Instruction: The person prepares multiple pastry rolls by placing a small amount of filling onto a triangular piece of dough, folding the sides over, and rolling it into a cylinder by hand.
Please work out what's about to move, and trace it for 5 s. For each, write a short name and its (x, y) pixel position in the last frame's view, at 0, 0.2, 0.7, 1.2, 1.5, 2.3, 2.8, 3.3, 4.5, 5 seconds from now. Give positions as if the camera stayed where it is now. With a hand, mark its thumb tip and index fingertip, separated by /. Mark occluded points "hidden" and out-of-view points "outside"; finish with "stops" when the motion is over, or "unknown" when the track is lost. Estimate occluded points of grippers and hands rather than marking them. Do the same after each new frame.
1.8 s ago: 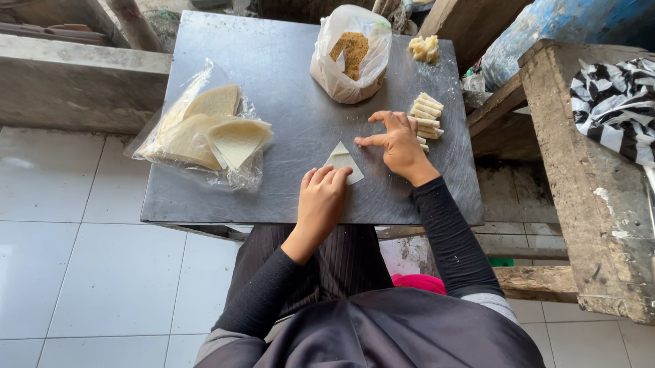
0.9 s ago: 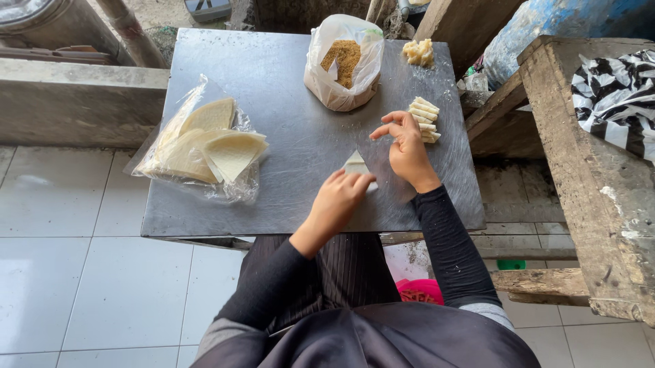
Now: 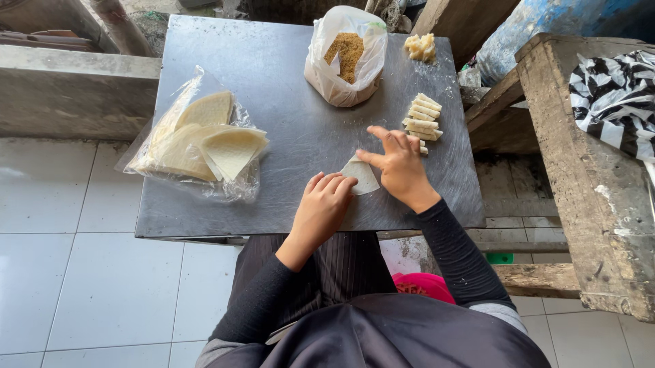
small plastic scoop: (335, 63) (335, 63) (335, 63) (331, 62) (356, 52) (343, 65) (357, 93) (354, 181) (358, 76) (338, 67)
left hand: (349, 193)/(353, 180) (348, 194)/(352, 179) (348, 194)/(352, 181) (348, 197)/(351, 184) (348, 200)/(351, 186) (345, 198)/(348, 182) (335, 187)/(329, 167) stops
right hand: (377, 157)/(359, 152) (379, 154)/(358, 149) (390, 122)/(377, 97) (332, 66)/(343, 39) (361, 50)/(369, 22) (353, 52)/(349, 31) (368, 92)/(384, 56) (362, 175)/(345, 154) (366, 70)/(366, 43) (377, 138)/(381, 114)

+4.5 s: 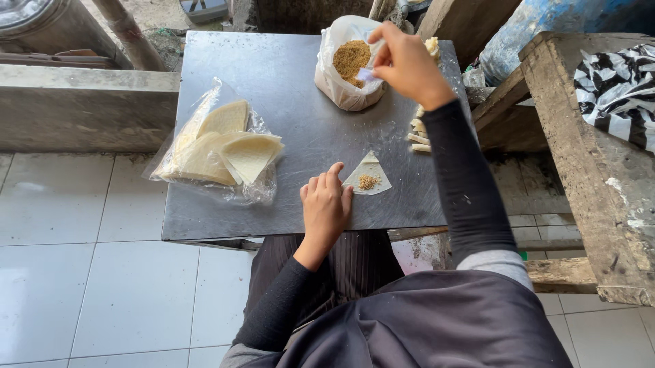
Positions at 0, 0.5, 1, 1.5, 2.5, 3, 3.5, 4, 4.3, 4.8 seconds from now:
small triangular pastry wrapper: (367, 177) (367, 177) (374, 174) (375, 172) (372, 168) (373, 161) (373, 162) (372, 157) (371, 160) (375, 164)
small plastic scoop: (365, 76) (345, 68) stops
left hand: (350, 186)/(339, 162) (347, 185)/(342, 161) (364, 183)/(363, 157) (368, 184)/(369, 158) (365, 183)/(378, 165) (367, 178)/(376, 158) (361, 169)/(365, 146) (366, 163)/(362, 134) (363, 165)/(362, 135) (369, 169)/(372, 149)
right hand: (372, 70)/(372, 43) (386, 135)/(389, 111) (389, 180)/(395, 158) (386, 180)/(394, 154) (376, 180)/(394, 151) (372, 175)/(381, 146) (374, 177)/(377, 146) (368, 172)/(371, 145) (368, 172)/(376, 144) (375, 171)/(382, 147)

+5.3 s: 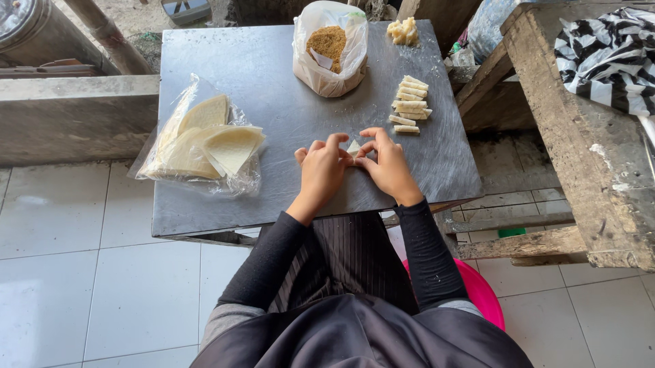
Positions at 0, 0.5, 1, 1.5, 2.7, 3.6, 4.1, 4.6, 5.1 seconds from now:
small triangular pastry wrapper: (354, 152) (354, 157) (357, 158) (353, 154) (352, 156) (352, 123) (350, 115) hidden hidden
left hand: (350, 158)/(345, 136) (352, 158)/(342, 142) (350, 160)/(354, 145) (351, 155)/(344, 137) (349, 154)/(339, 135) (341, 122)/(335, 101) (344, 113)/(332, 91) (244, 112)/(230, 88) (246, 129)/(242, 106)
right hand: (357, 159)/(362, 133) (358, 160)/(367, 138) (357, 157)/(359, 135) (354, 156)/(362, 128) (355, 153)/(367, 129) (356, 127)/(356, 96) (356, 113)/(354, 86) (412, 103)/(416, 84) (414, 104)/(415, 88)

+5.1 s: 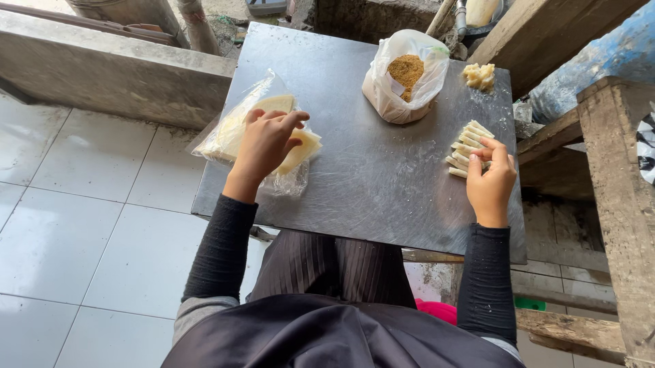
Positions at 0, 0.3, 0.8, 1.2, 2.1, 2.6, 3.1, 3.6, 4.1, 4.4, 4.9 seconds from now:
triangular pastry wrapper: (298, 149) (299, 151) (350, 155) (368, 198) (379, 186) (383, 190) stops
left hand: (300, 138)/(304, 116) (300, 130)/(307, 117) (330, 146)/(325, 121) (347, 202)/(344, 178) (399, 206)/(399, 181) (371, 201)/(364, 171) stops
right hand: (475, 155)/(481, 140) (480, 154)/(489, 141) (476, 155)/(485, 143) (473, 153)/(481, 142) (474, 153)/(479, 139) (496, 102)/(479, 81) (484, 93)/(470, 87) (484, 94)/(467, 83) (408, 180)/(385, 166) (410, 177)/(394, 162) (401, 173)/(391, 160)

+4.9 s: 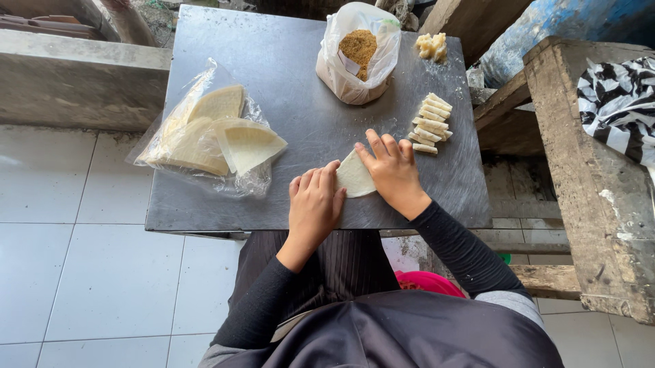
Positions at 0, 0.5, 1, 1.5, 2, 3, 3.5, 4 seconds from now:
small plastic scoop: (349, 64) (349, 64) (349, 64) (349, 64) (352, 62) (358, 58) (367, 60) (372, 145)
right hand: (370, 158)/(359, 146) (374, 160)/(357, 147) (384, 169)/(358, 162) (380, 159)/(362, 154) (353, 71)/(357, 33) (363, 54)/(348, 29) (376, 59)/(384, 20) (386, 145)/(393, 106)

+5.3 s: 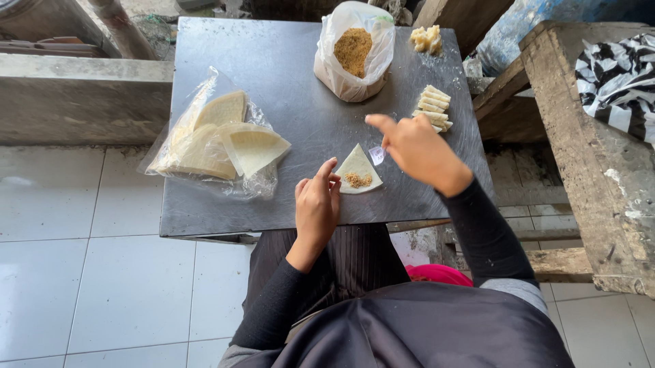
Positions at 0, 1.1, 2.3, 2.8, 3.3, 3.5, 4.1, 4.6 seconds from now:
small plastic scoop: (377, 154) (353, 52) stops
left hand: (336, 183)/(333, 160) (355, 180)/(355, 153) (351, 178)/(357, 159) (357, 179)/(353, 152) (360, 166)/(349, 135) (359, 167)/(348, 132) (354, 168)/(350, 148) (348, 166)/(354, 148)
right hand: (386, 143)/(371, 115) (381, 182)/(389, 157) (361, 190)/(367, 150) (362, 180)/(365, 150) (358, 167)/(361, 133) (360, 167)/(361, 130) (360, 168)/(367, 141) (363, 169)/(366, 143)

